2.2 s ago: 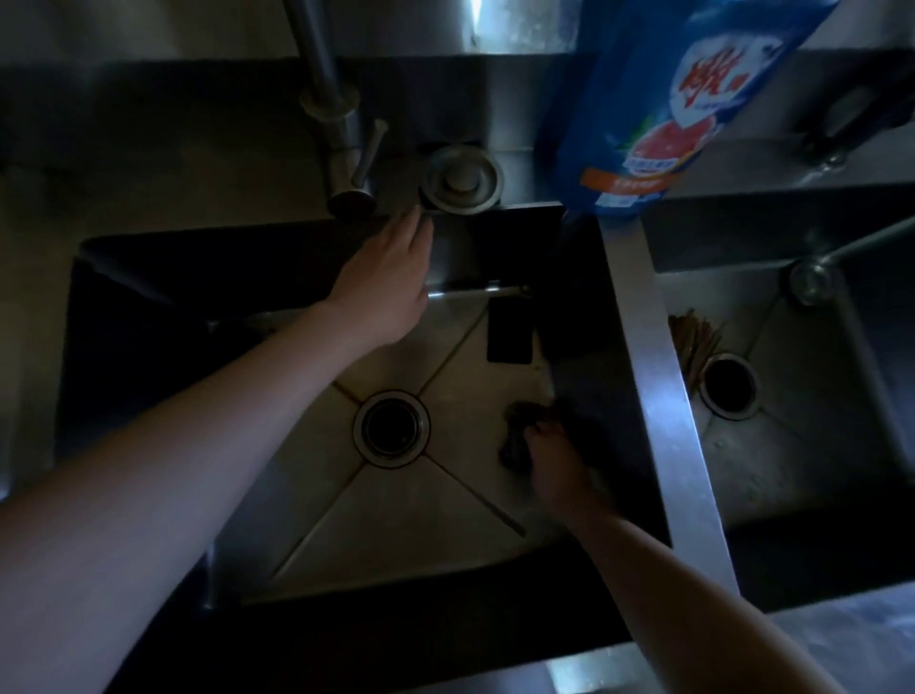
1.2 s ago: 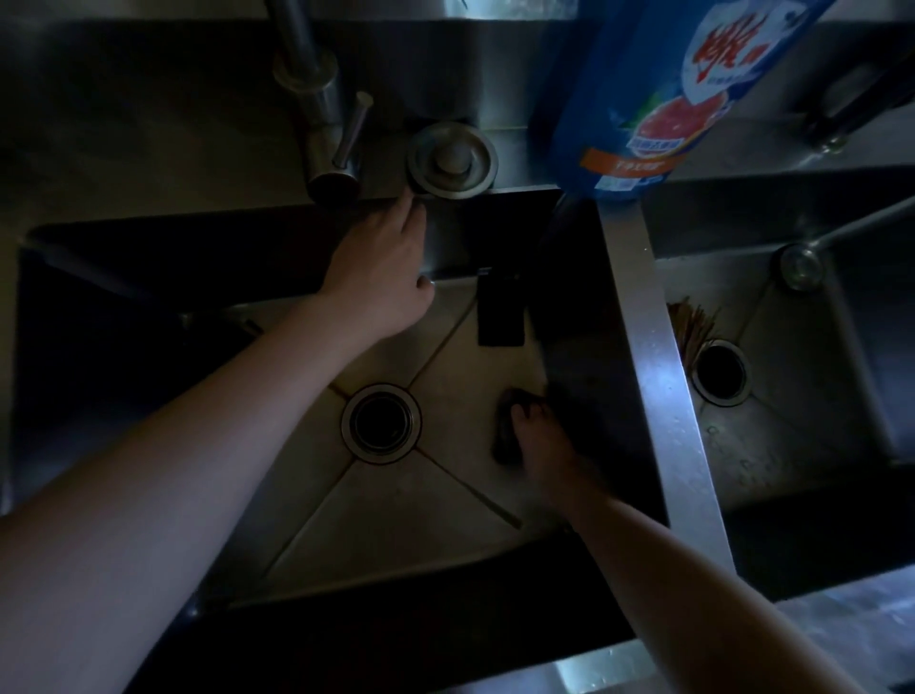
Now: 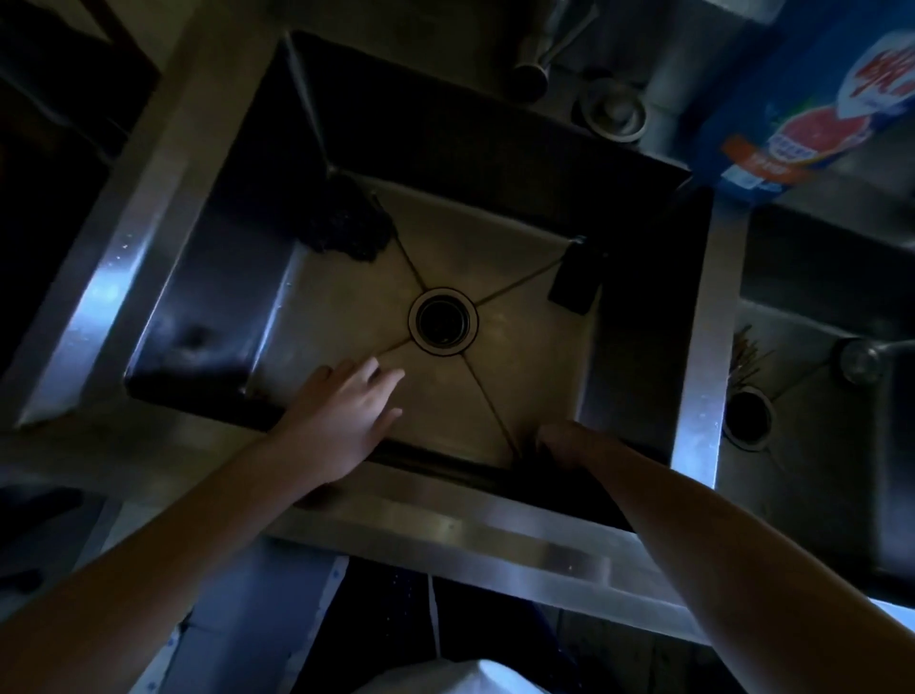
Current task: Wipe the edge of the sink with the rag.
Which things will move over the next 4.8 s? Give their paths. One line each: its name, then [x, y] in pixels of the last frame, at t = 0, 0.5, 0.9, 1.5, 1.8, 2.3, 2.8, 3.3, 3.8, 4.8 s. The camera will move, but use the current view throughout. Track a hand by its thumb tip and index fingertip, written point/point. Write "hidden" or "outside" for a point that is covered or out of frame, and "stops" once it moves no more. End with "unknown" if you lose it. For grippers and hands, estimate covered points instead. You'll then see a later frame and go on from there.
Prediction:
dark grey rag: [536, 461] [495, 456] [465, 448] [401, 433] [377, 424] [352, 354] [376, 289] [377, 302] [428, 247] [462, 302]
left hand: [403, 405]/[404, 367] [373, 430]/[371, 407] [332, 411]/[327, 376] [218, 331]/[212, 273] [222, 295]/[225, 234] [250, 235]/[255, 174] [237, 215]/[244, 148] [252, 218]/[248, 159] [249, 210]/[244, 161] [269, 219]/[255, 162]
right hand: [545, 449]/[537, 446] [517, 457]/[495, 454] [479, 446]/[468, 443] [411, 430]/[410, 428] [385, 423]/[372, 414] [363, 365]/[352, 351] [368, 308]/[377, 298] [397, 312]/[379, 300] [439, 262]/[427, 246] [482, 316]/[469, 303]

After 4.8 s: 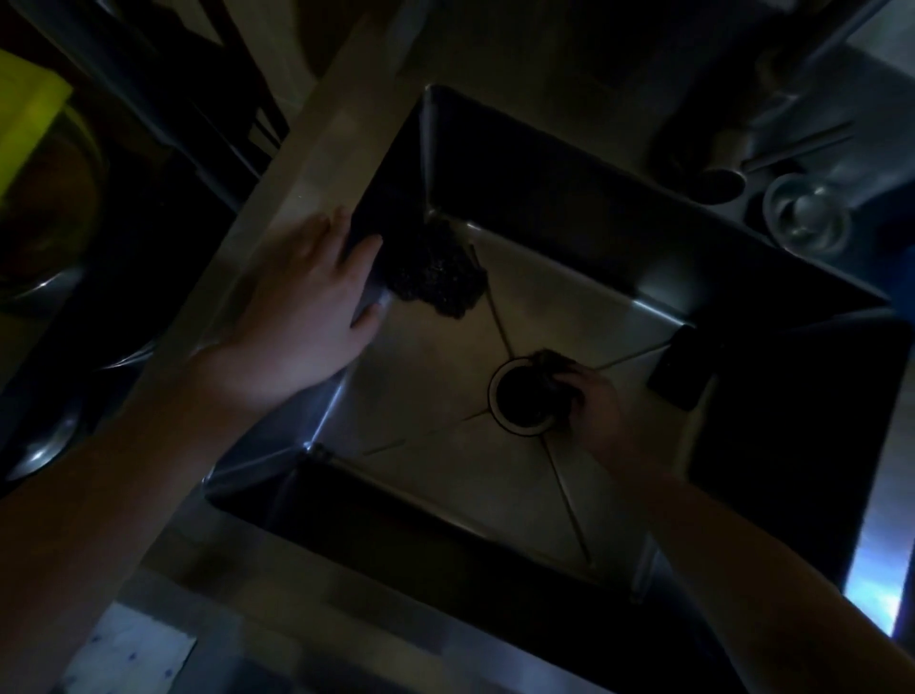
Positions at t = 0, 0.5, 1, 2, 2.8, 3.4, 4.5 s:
dark grey rag: [552, 381] [556, 393] [600, 434] [552, 323] [369, 425] [536, 445] [671, 542]
left hand: [376, 302]/[370, 235] [374, 306]/[369, 234] [375, 304]/[370, 232] [352, 362]/[348, 297] [348, 354]/[344, 283] [351, 360]/[348, 300] [521, 456]/[533, 371]
right hand: [573, 401]/[558, 382] [549, 419]/[551, 392] [596, 447]/[606, 433] [565, 335]/[559, 311] [386, 443]/[368, 438] [553, 455]/[542, 448] [700, 560]/[652, 520]

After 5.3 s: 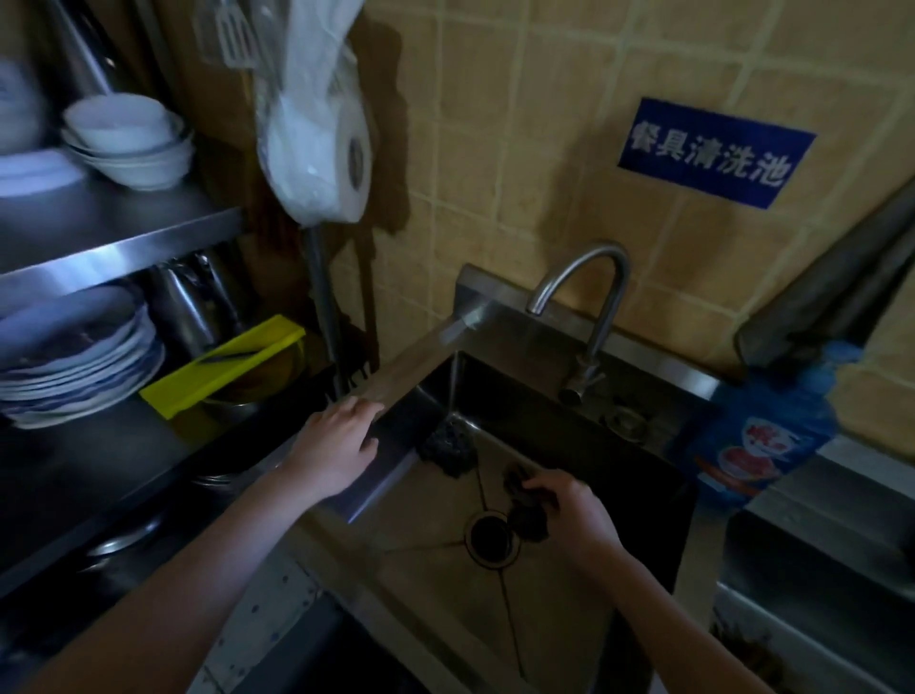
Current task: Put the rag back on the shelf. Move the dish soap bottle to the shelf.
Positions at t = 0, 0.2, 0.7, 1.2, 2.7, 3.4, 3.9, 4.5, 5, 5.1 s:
dark grey rag: [528, 504] [482, 474] [387, 375] [260, 284] [129, 204] stops
left hand: [379, 433]/[383, 398] [336, 415]/[339, 377] [218, 344]/[225, 310] [85, 260]/[90, 227] [49, 217]/[52, 182] [323, 246]/[335, 219] [471, 294]/[484, 266] [626, 347]/[642, 320] [735, 371]/[750, 345] [749, 372]/[762, 342]
right hand: [547, 509]/[524, 478] [507, 473]/[480, 452] [398, 367]/[376, 351] [275, 263]/[252, 254] [160, 182]/[160, 182] [437, 261]/[442, 265] [586, 344]/[574, 342] [766, 434]/[757, 418] [880, 486]/[876, 462] [878, 490]/[882, 465]

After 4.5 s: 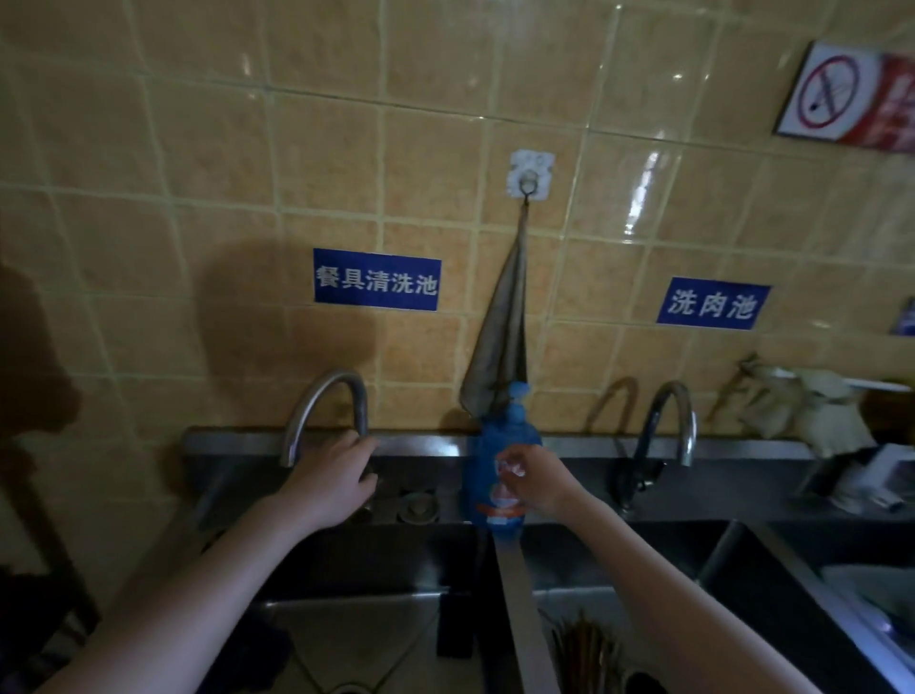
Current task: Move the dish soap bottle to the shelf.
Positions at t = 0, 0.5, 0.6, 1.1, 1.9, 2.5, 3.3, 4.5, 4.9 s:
blue dish soap pump bottle: [502, 472] [502, 472] [502, 472] [502, 472] [507, 464] [516, 477] [509, 496] [86, 460] outside
left hand: [382, 464]/[385, 432] [466, 438]/[466, 413] [474, 433]/[473, 406] [507, 446]/[490, 409] [515, 463]/[493, 418] [528, 489]/[508, 439] [522, 505]/[497, 442] [68, 445]/outside outside
right hand: [504, 475]/[494, 465] [572, 472]/[564, 455] [572, 474]/[567, 454] [538, 489]/[552, 455] [501, 495]/[524, 449] [507, 514]/[523, 471] [517, 534]/[522, 473] [139, 504]/[136, 406] outside

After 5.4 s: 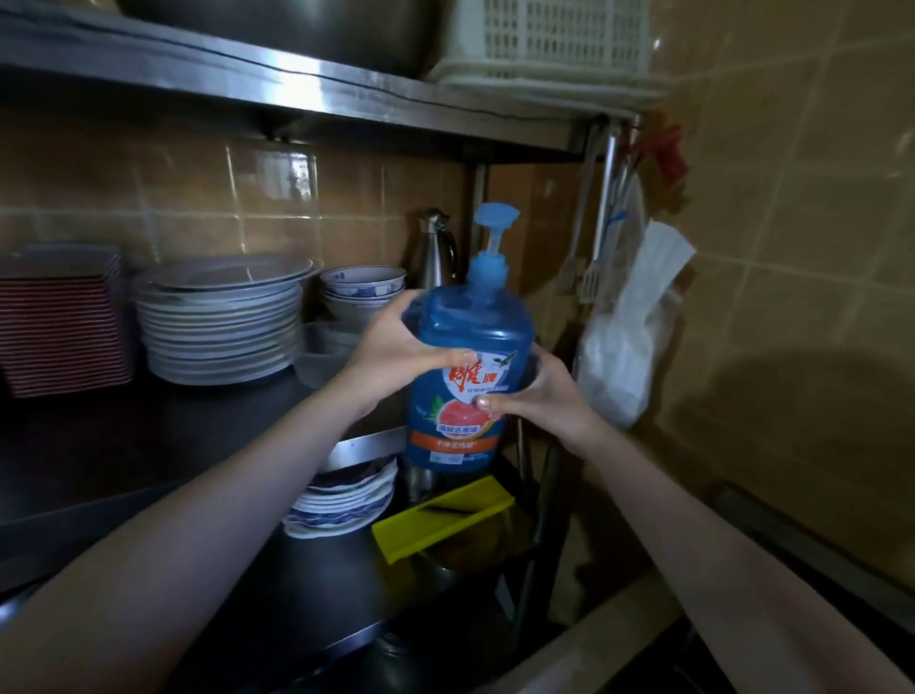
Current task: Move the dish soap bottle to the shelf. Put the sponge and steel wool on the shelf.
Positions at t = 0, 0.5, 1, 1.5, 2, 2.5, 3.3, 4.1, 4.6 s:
blue dish soap pump bottle: [467, 372] [398, 343] [387, 335] [388, 336] [388, 336] [388, 336] hidden hidden hidden
left hand: [471, 358]/[445, 302] [401, 329]/[377, 290] [390, 313]/[362, 289] [382, 325]/[345, 284] [409, 377]/[399, 347] [524, 479]/[525, 458] [727, 666]/[729, 653] outside outside
right hand: [484, 406]/[486, 351] [409, 364]/[413, 327] [397, 349]/[397, 316] [425, 365]/[434, 321] [498, 408]/[507, 367] [620, 526]/[622, 483] outside outside outside

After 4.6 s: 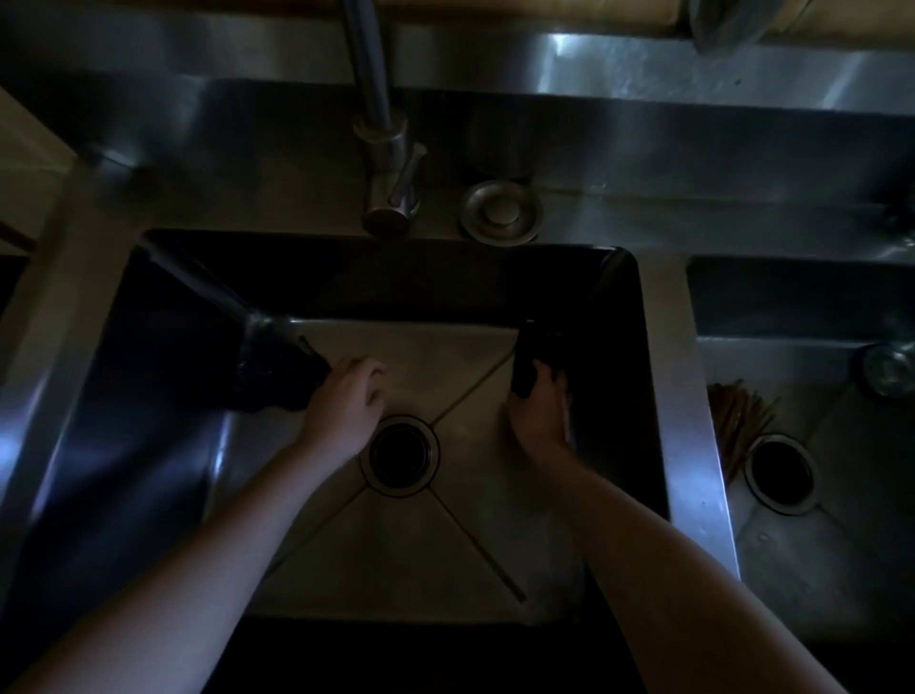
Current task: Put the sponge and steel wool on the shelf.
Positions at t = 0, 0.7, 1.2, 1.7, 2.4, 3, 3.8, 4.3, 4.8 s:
dark rectangular sponge: [535, 359] [516, 360] [424, 357] [410, 369] [414, 393] [420, 402] [414, 401] [319, 330] outside
steel wool scrubber: [280, 372] [280, 372] [280, 372] [295, 368] [315, 380] [334, 410] [304, 419] [151, 392] outside
left hand: [382, 388]/[382, 367] [320, 416]/[328, 395] [277, 409]/[273, 381] [269, 402]/[279, 342] [288, 410]/[295, 355] [300, 437]/[306, 383] [273, 472]/[260, 399] [105, 485]/[62, 376] outside
right hand: [514, 395]/[534, 360] [499, 383]/[536, 355] [409, 386]/[445, 352] [403, 402]/[422, 360] [408, 430]/[423, 386] [412, 441]/[427, 392] [404, 451]/[424, 383] [311, 406]/[329, 293] outside

